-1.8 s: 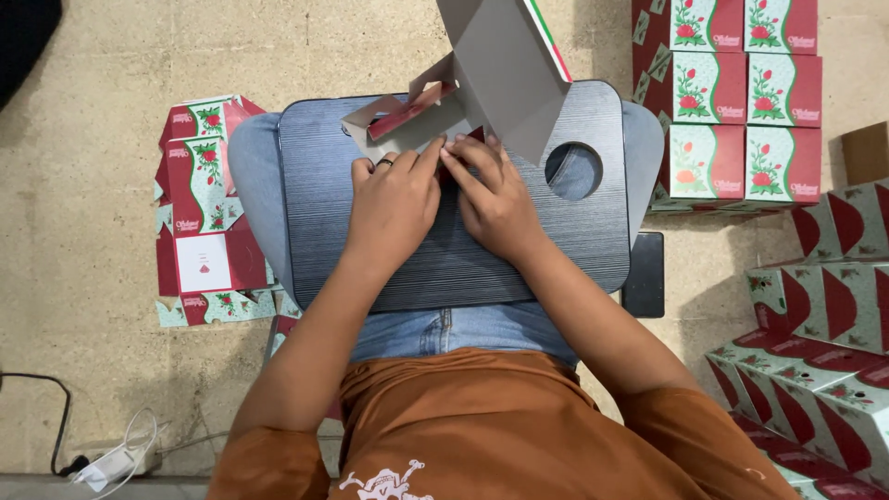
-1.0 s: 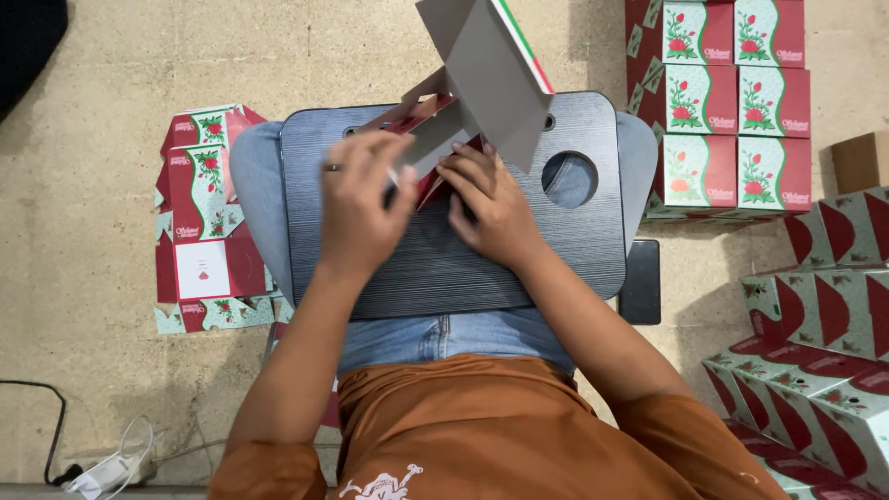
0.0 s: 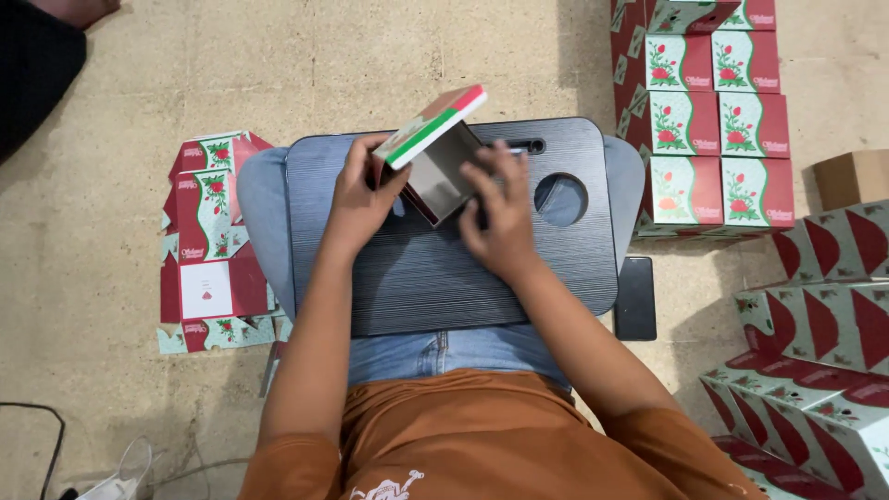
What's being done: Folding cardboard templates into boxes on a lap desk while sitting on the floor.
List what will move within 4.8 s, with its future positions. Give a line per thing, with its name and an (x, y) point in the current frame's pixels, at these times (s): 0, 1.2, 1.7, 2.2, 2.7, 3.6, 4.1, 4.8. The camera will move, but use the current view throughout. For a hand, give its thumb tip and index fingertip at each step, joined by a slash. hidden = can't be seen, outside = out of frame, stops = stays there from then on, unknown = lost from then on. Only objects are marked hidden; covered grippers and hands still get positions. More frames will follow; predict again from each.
red and green floral cardboard box: (433, 164) (411, 136) (407, 142) (403, 150) (397, 154) (386, 160) stops
left hand: (405, 175)/(390, 142) (469, 161)/(468, 120) (413, 185)/(420, 174) (427, 182)/(438, 153) (438, 212)/(442, 167) (382, 201)/(392, 185) (416, 207)/(417, 199) (427, 212)/(438, 160)
right hand: (472, 199)/(465, 168) (455, 192)/(458, 181) (467, 170)/(472, 166) (459, 175)/(467, 170) (448, 185)/(442, 170) (453, 187)/(441, 177) (443, 206)/(433, 189) (459, 195)/(441, 164)

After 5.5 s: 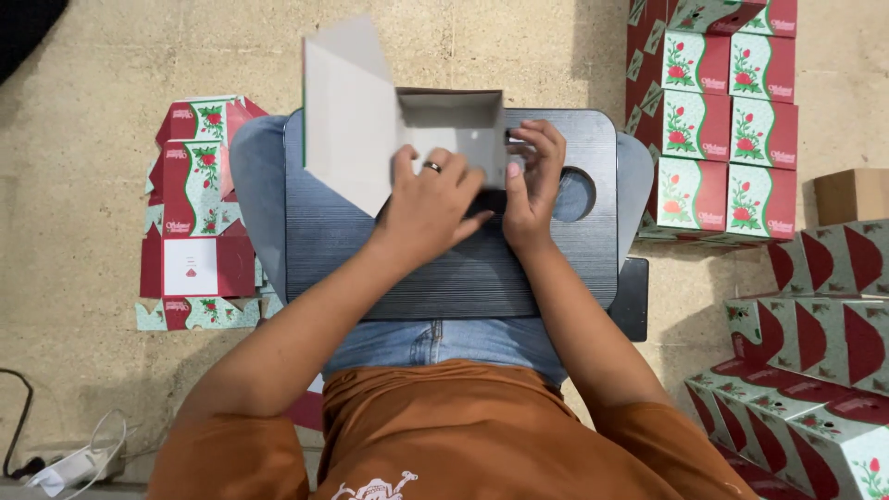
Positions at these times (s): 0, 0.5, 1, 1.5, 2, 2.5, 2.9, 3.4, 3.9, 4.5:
red and green floral cardboard box: (424, 136) (439, 139) (468, 136) (458, 146) (487, 157) (478, 151) (485, 170) (472, 167) (482, 160) (479, 148)
left hand: (485, 221)/(475, 179) (384, 195)/(389, 176) (457, 139)/(375, 90) (420, 165)/(415, 115) (443, 162)/(442, 113) (452, 133)/(443, 105) (436, 191)/(453, 109) (443, 164)/(444, 113) (439, 126)/(451, 80) (450, 109)/(439, 86)
right hand: (516, 164)/(523, 129) (514, 143)/(506, 128) (516, 152)/(505, 145) (497, 154)/(532, 113) (526, 164)/(541, 124) (516, 155)/(527, 128) (523, 154)/(525, 120) (502, 167)/(516, 121) (522, 147)/(521, 121) (543, 171)/(533, 124)

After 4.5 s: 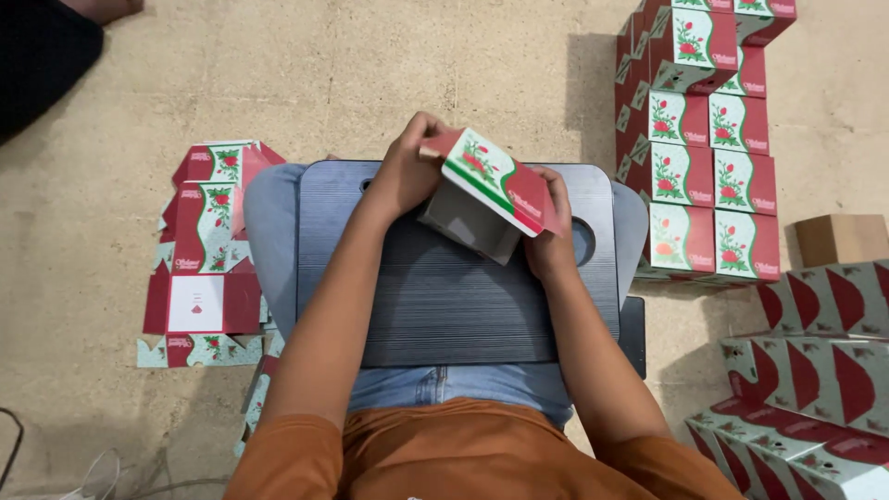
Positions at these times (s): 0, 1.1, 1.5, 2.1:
red and green floral cardboard box: (483, 194) (499, 140) (474, 135) (455, 147)
left hand: (457, 159)/(448, 139) (473, 213)/(421, 93) (466, 191)/(394, 96) (418, 186)/(403, 102)
right hand: (545, 217)/(533, 173) (529, 163)/(541, 162) (524, 139)/(543, 145) (486, 162)/(510, 114)

